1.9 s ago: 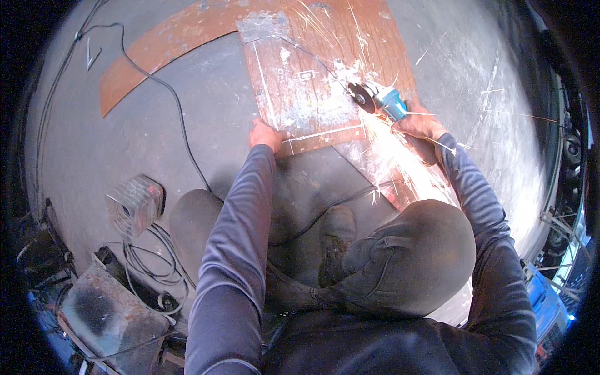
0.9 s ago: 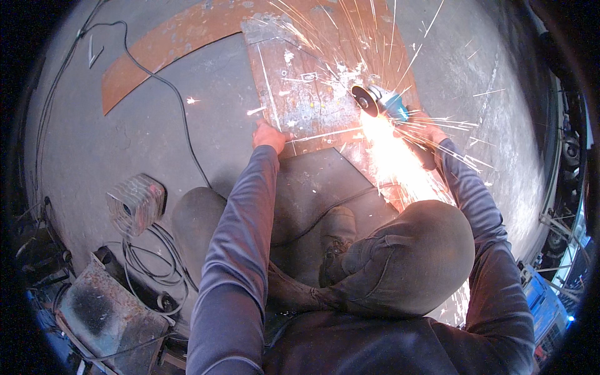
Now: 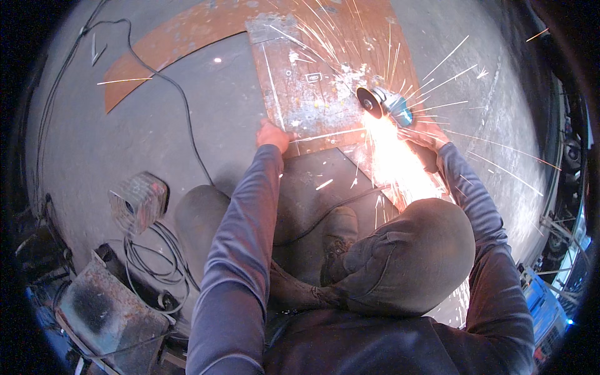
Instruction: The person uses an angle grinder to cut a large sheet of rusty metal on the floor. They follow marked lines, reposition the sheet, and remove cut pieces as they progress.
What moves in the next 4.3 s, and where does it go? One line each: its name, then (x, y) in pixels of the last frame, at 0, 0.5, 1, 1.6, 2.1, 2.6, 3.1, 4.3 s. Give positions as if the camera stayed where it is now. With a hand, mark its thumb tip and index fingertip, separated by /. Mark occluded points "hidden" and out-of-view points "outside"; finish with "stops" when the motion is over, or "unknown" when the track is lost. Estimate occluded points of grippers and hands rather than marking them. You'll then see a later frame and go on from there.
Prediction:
teal angle grinder: (397, 109) (417, 146) (436, 171) (431, 171) (429, 216) (406, 258) (409, 273) (403, 256)
large rusty L-shaped metal sheet: (319, 39) (310, 36) (310, 31) (305, 29) (309, 31) (306, 21) (330, 36) (317, 25)
left hand: (293, 136)/(266, 126) (288, 137)/(263, 127) (288, 138)/(265, 129) (288, 138)/(257, 129) (285, 137)/(259, 130) (277, 129)/(260, 126) (281, 117)/(269, 127) (317, 197)/(312, 180)
right hand: (399, 135)/(398, 117) (412, 164)/(416, 147) (430, 190)/(427, 183) (431, 190)/(418, 189) (430, 229)/(413, 225) (412, 267)/(395, 258) (411, 279)/(396, 269) (415, 258)/(401, 247)

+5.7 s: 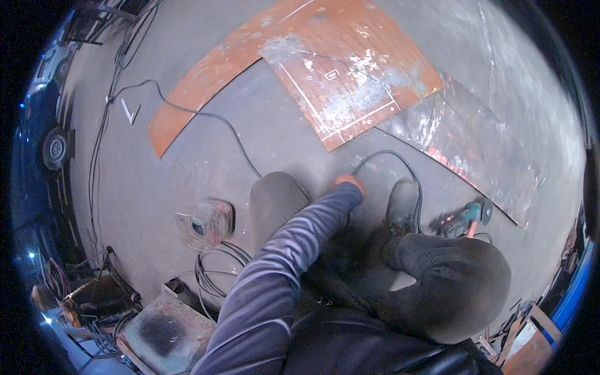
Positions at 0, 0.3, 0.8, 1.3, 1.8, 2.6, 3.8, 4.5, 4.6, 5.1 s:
teal angle grinder: (466, 218) (467, 216) (470, 215) hidden hidden (478, 180) stops
left hand: (356, 194)/(353, 193) (358, 195)/(357, 191) (372, 158)/(367, 153) (377, 171)/(371, 159) (333, 118)/(312, 109) (311, 121)/(304, 129) (317, 135)/(297, 144) (317, 130)/(309, 138) (316, 130)/(298, 139) (321, 133)/(306, 143)
right hand: (474, 222)/(459, 218) (472, 236)/(458, 232) (470, 252)/(457, 248) (467, 247)/(456, 244) (471, 152)/(477, 148) (386, 41)/(395, 30) (392, 44)/(398, 32) stops

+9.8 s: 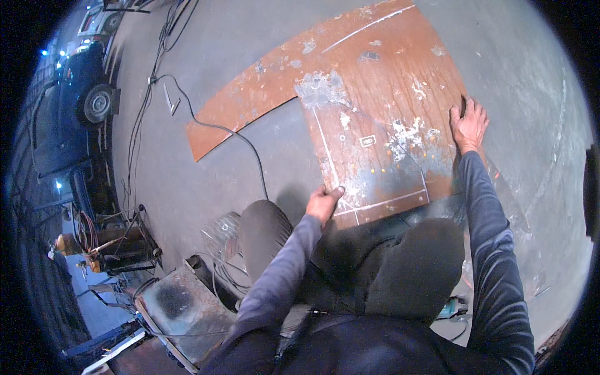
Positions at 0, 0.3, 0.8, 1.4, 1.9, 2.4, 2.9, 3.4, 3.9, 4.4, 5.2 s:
large rusty L-shaped metal sheet: (363, 73) (361, 74) (359, 74) (363, 66) (379, 59) (389, 54) stops
small chalk-marked rusty metal piece: hidden hidden (369, 166) (369, 149) (379, 147) (371, 138) (374, 138) (368, 144) (370, 140) (368, 144) (375, 146)
left hand: (343, 190)/(336, 192) (341, 199)/(334, 197) (351, 183)/(347, 187) (342, 175)/(335, 179) (363, 173)/(361, 166) (358, 142)/(361, 138) (360, 165)/(361, 156) (355, 176)/(356, 163) (353, 165)/(354, 153) (351, 161)/(353, 155) (353, 155)/(357, 152)
right hand: (454, 106)/(464, 94) (454, 107)/(464, 96) (457, 104)/(465, 92) (456, 104)/(465, 93) (473, 115)/(483, 103) (479, 256)/(485, 246) (414, 260)/(419, 249) (398, 252)/(400, 243) (402, 249)/(401, 244) stops

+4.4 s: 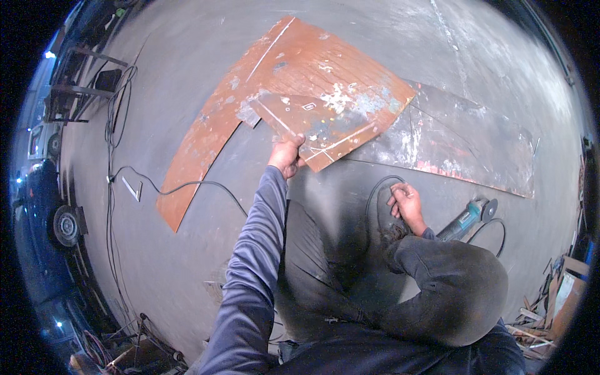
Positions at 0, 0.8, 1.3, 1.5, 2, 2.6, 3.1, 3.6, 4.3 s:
small chalk-marked rusty metal piece: (313, 127) (319, 125) (327, 107) (330, 114) stops
left hand: (305, 134)/(305, 134) (305, 129)/(307, 130) (324, 122)/(329, 124) (343, 158)/(338, 163) (374, 185)/(367, 175) (372, 192)/(366, 181) (370, 191)/(364, 183) (368, 189)/(363, 182) (363, 189)/(356, 180)
right hand: (396, 188)/(393, 188) (395, 187)/(391, 189) (398, 187)/(395, 188) (394, 187)/(391, 189) (419, 200)/(415, 196) (463, 238)/(459, 242) (453, 233)/(463, 230) (461, 229)/(459, 228) (481, 215)/(462, 209)

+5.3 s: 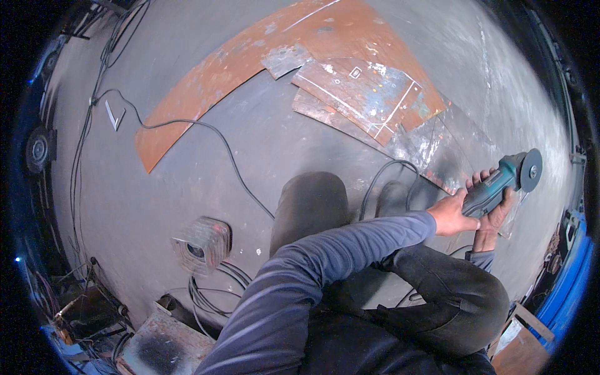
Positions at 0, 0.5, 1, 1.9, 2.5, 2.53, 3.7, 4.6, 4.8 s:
teal angle grinder: (495, 187) (464, 191) (461, 188) (486, 208) (465, 194) (463, 194) (460, 183) (460, 188) (461, 188)
black grinder power cord: (394, 161) (394, 161) (394, 161) (357, 176) (340, 162) stops
left hand: (476, 226)/(461, 192) (456, 215)/(438, 203) (448, 215)/(427, 199) (356, 170)/(332, 176) (427, 186)/(414, 173) (432, 194)/(418, 180) (437, 211)/(421, 197) (338, 102)/(333, 105) (338, 100)/(329, 105)
right hand: (509, 185)/(489, 167) (471, 193)/(456, 183) (464, 188)/(450, 182) (498, 204)/(487, 191) (469, 189)/(457, 180) (467, 189)/(454, 180) (452, 185)/(439, 179) stops

